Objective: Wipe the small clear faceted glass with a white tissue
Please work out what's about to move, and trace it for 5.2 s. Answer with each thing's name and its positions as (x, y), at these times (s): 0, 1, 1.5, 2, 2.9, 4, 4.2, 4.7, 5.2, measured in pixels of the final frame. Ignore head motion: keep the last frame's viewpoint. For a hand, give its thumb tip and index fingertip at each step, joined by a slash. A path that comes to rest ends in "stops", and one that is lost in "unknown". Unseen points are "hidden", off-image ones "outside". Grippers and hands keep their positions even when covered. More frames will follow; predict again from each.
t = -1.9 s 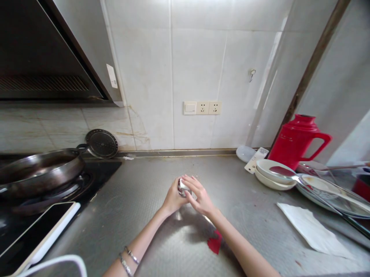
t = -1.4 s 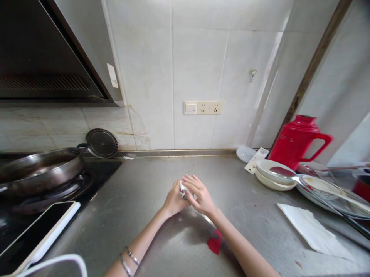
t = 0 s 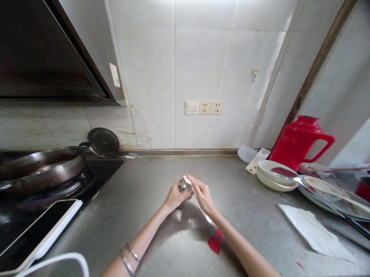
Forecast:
small folded white tissue: (187, 180) (176, 184) (185, 187) (176, 189) (177, 189) (176, 195) (185, 187) (179, 182) (190, 180)
left hand: (194, 191)/(188, 184) (174, 177)/(185, 186) (175, 180)/(187, 187) (186, 186)/(193, 188) (176, 182)/(189, 189) (173, 181)/(186, 187) (175, 181)/(188, 183) (178, 179)/(188, 189) (180, 178)/(185, 179)
right hand: (193, 181)/(185, 177) (175, 204)/(176, 181) (185, 206)/(185, 184) (173, 215)/(175, 185) (172, 214)/(176, 186) (175, 221)/(176, 193) (181, 207)/(185, 183) (179, 198)/(178, 178) (193, 181)/(188, 179)

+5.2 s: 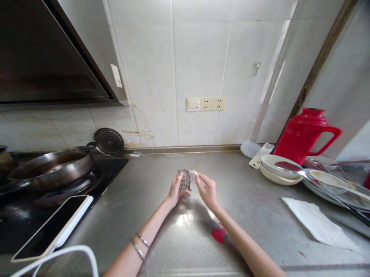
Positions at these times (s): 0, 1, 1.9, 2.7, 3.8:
small clear faceted glass: (184, 180) (193, 182) (194, 179) (187, 178) (188, 178)
left hand: (183, 174)/(188, 175) (198, 194)/(192, 175) (195, 187)/(188, 171) stops
right hand: (196, 176)/(191, 174) (198, 169)/(193, 175) (199, 168)/(193, 170) (194, 172)/(189, 172) (195, 171)/(189, 170)

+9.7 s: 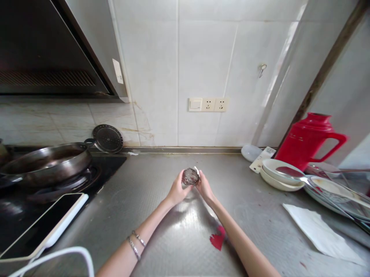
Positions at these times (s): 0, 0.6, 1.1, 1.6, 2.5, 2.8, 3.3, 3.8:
small folded white tissue: (197, 171) (191, 171) (195, 170) (193, 171) (194, 171) (195, 178) (189, 177) (196, 173)
left hand: (193, 187)/(186, 171) (193, 187)/(181, 171) (192, 185)/(184, 169) (195, 190)/(186, 174) (194, 188)/(185, 172) (183, 175)/(187, 174) (178, 173)/(184, 174) (177, 172)/(186, 172)
right hand: (198, 170)/(189, 171) (194, 174)/(185, 174) (199, 172)/(190, 170) (196, 172)/(188, 175) (195, 172)/(191, 176) (197, 174)/(195, 170) (192, 181)/(188, 174) (198, 171)/(197, 166)

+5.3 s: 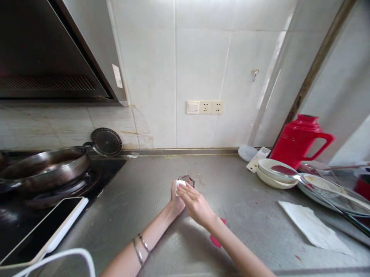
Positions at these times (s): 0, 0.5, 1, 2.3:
small clear faceted glass: hidden (185, 186) (179, 181) (185, 184)
small folded white tissue: (180, 185) (187, 175) (197, 180) (189, 201)
right hand: (186, 198)/(173, 192) (193, 182)/(183, 179) (199, 182)/(194, 184) (183, 195)/(187, 172)

